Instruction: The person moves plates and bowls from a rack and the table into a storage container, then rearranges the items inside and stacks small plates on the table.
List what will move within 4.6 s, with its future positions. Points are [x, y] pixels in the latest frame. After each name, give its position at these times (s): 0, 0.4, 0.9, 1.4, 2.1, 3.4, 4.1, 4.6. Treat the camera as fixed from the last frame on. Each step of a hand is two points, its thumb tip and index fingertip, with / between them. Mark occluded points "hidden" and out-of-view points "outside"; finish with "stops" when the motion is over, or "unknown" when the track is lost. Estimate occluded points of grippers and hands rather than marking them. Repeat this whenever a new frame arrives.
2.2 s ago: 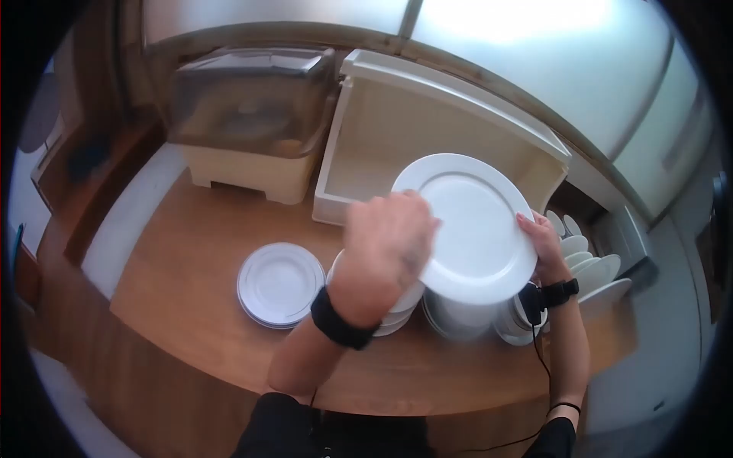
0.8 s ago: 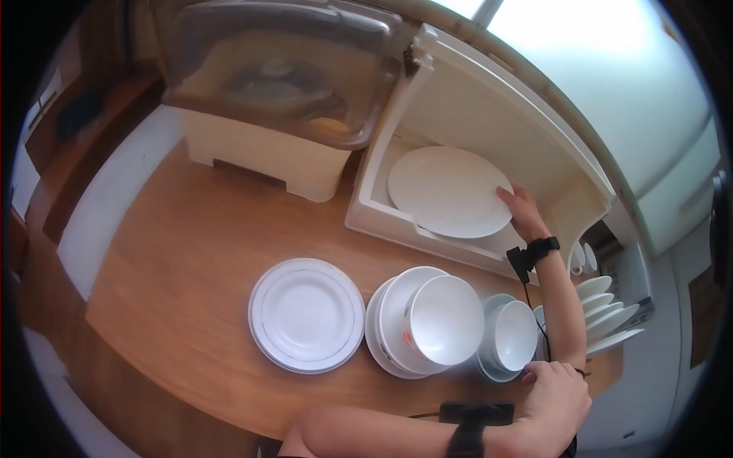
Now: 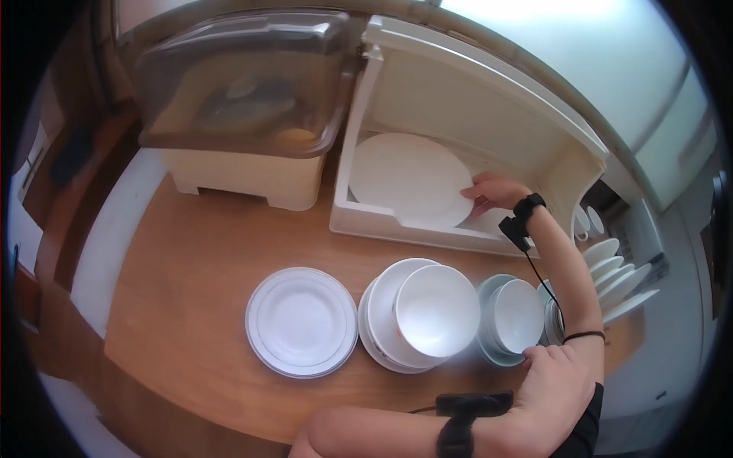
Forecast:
large plain white plate: [629, 306] [629, 306] [629, 306] [617, 315] [656, 258] [426, 181] [411, 176] [431, 173]
left hand: [562, 378]/[561, 364] [551, 383]/[548, 376] [550, 390]/[542, 368] [548, 392]/[543, 373] [549, 383]/[542, 361] [552, 369]/[540, 351] [547, 369]/[537, 349] [548, 363]/[538, 346]
right hand: [462, 186]/[463, 193] [458, 204]/[465, 215] [583, 233]/[580, 218] [643, 306]/[651, 290] [693, 260]/[688, 254] [476, 191]/[479, 206] [464, 189]/[468, 201] [485, 183]/[487, 184]

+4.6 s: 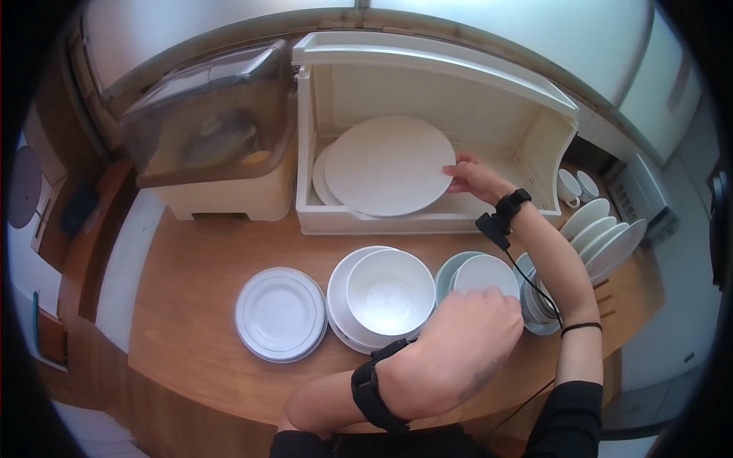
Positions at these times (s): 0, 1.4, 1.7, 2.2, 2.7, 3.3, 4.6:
large plain white plate: [389, 166] [375, 175] [379, 173] [379, 173] [379, 173] [379, 173] hidden
large white plate with thin dark edge: [615, 253] [615, 253] [615, 253] [615, 253] [614, 255] [611, 172] [377, 164]
left hand: [505, 340]/[489, 321] [507, 337]/[492, 320] [509, 349]/[495, 330] [584, 296]/[579, 276] [614, 247]/[602, 235] [608, 148]/[588, 146] [345, 164]/[344, 169]
right hand: [443, 166]/[447, 166] [419, 193]/[438, 200] [477, 190]/[476, 178] [653, 365]/[656, 334] [675, 393]/[669, 398] [671, 377]/[678, 364] [619, 286]/[609, 256]

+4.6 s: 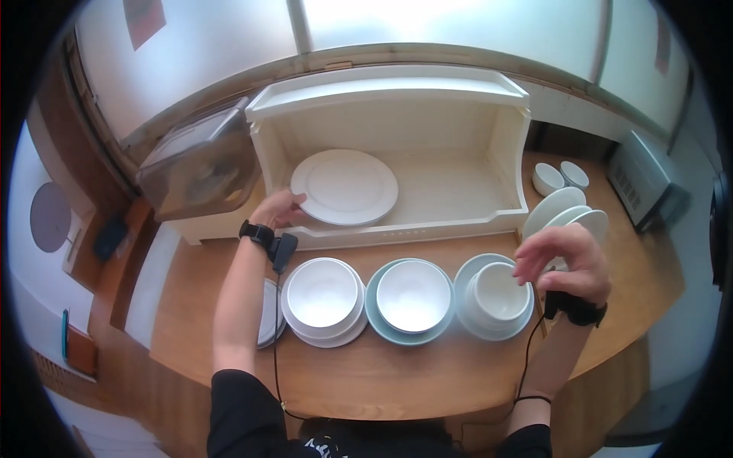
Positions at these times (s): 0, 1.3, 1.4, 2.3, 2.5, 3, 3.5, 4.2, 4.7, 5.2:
large white plate with thin dark edge: [345, 187] [347, 196] [346, 199] [338, 223] stops
medium white rimmed plate: [588, 223] [588, 223] [588, 223] [588, 223] [566, 249] [538, 170] [371, 185] [345, 191] [334, 200] [334, 200]
small white plate: [569, 216] [569, 216] [569, 216] [569, 216] [569, 216] [569, 216] [569, 216] [569, 216] [569, 216] [560, 239]
left hand: [305, 192]/[308, 195] [306, 210]/[305, 217] [311, 208]/[301, 218] [322, 207]/[304, 200] [353, 223]/[334, 213] [368, 322]/[356, 301] [403, 371]/[391, 345] [387, 345]/[375, 327] [391, 352]/[381, 327] [390, 353]/[385, 324]
right hand: [536, 287]/[521, 253] [388, 192]/[397, 196] [385, 191]/[394, 198] [589, 206]/[574, 188] [582, 232]/[579, 215] [574, 152]/[573, 154] [391, 168]/[391, 175] [360, 186]/[384, 198] [582, 215]/[567, 189] [574, 216]/[575, 208]

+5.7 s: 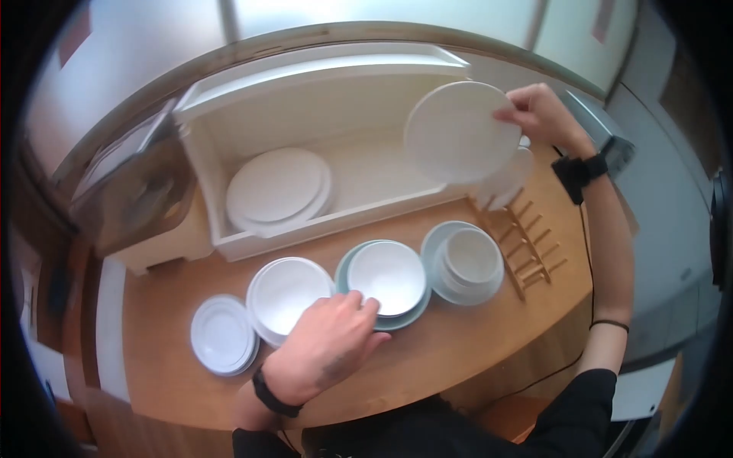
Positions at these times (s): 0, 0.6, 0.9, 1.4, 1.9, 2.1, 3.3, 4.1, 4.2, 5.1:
small white plate: [463, 132] [291, 175] [292, 180] [271, 183] [271, 183] [271, 183] [271, 183] hidden hidden hidden
small white plate: [504, 183] [504, 183] [504, 183] [504, 183] [504, 183] [503, 187] [293, 167] [274, 182] stops
left hand: [381, 337]/[362, 316] [376, 341]/[357, 323] [376, 341]/[357, 323] [374, 340]/[357, 319] [378, 345]/[364, 324] [377, 340]/[363, 320] [370, 342]/[351, 325] [364, 334]/[346, 317] [361, 327]/[343, 310] [360, 322]/[350, 274]
right hand: [491, 118]/[501, 123] [308, 162]/[311, 168] [306, 168]/[312, 177] [303, 171]/[323, 175] [483, 177]/[484, 171] [511, 168]/[509, 166] [323, 151]/[324, 157] [308, 167]/[330, 176] [325, 155]/[338, 155] [460, 294]/[466, 226]

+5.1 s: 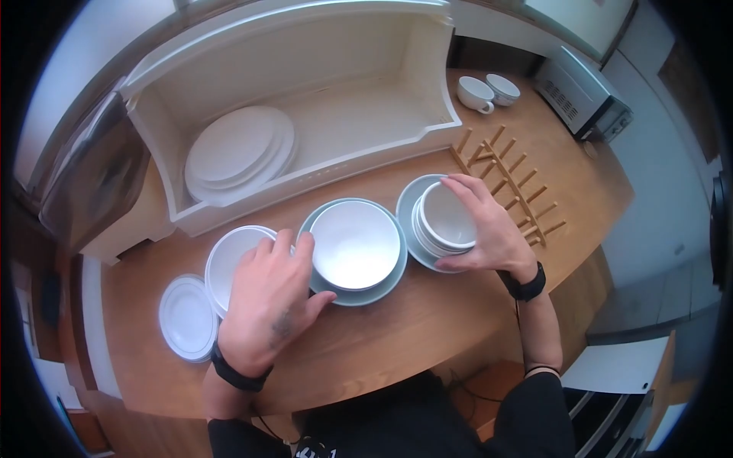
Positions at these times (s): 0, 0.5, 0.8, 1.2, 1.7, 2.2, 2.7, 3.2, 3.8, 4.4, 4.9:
stack of small white bowls: [448, 218] [458, 175] [356, 237] [347, 240] [355, 239] [350, 239] [344, 240] stops
white bowl with red floral pattern: [240, 263] [240, 263] [240, 263] [240, 263] [240, 263] [240, 263] [240, 263] [231, 250] [376, 78] [394, 113] [390, 113]
left hand: [322, 298]/[305, 242] [318, 297]/[303, 248] [292, 285]/[271, 247] [288, 282]/[266, 257] [250, 268]/[230, 237] [233, 259]/[214, 233] [231, 257]/[218, 232] [182, 236]/[180, 233] [256, 247]/[231, 239] [270, 266]/[256, 249] [278, 246]/[271, 245]
right hand: [442, 261]/[446, 179] [446, 232]/[451, 127] [366, 287]/[327, 187] [356, 284]/[317, 198] [368, 295]/[341, 185] unknown

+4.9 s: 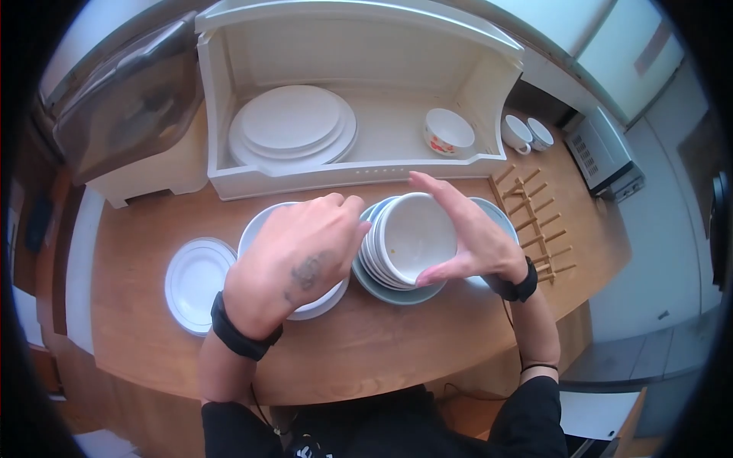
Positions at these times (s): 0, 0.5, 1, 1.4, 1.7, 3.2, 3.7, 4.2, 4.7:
stack of small white bowls: [417, 238] [415, 238] [424, 238] [417, 235] [419, 232] [320, 155] [319, 158] [372, 193] [406, 217]
white bowl with faint pattern: [378, 273] [382, 274] [404, 284] [408, 281] [409, 282] [447, 174] [451, 120] [456, 118] [470, 121]
left hand: [359, 229]/[345, 226] [360, 252]/[364, 214] [397, 283]/[428, 223] [389, 282]/[388, 258] [388, 277]/[387, 257] [312, 220]/[301, 194] [316, 220]/[282, 198] [354, 253]/[338, 228] [389, 274]/[379, 241]
right hand: [417, 283]/[418, 173] [423, 294]/[419, 210] [425, 289]/[449, 219] [433, 282]/[461, 219] [432, 286]/[461, 207] [457, 221]/[462, 199] [445, 142]/[462, 138] [448, 142]/[467, 130] [411, 280]/[415, 233]

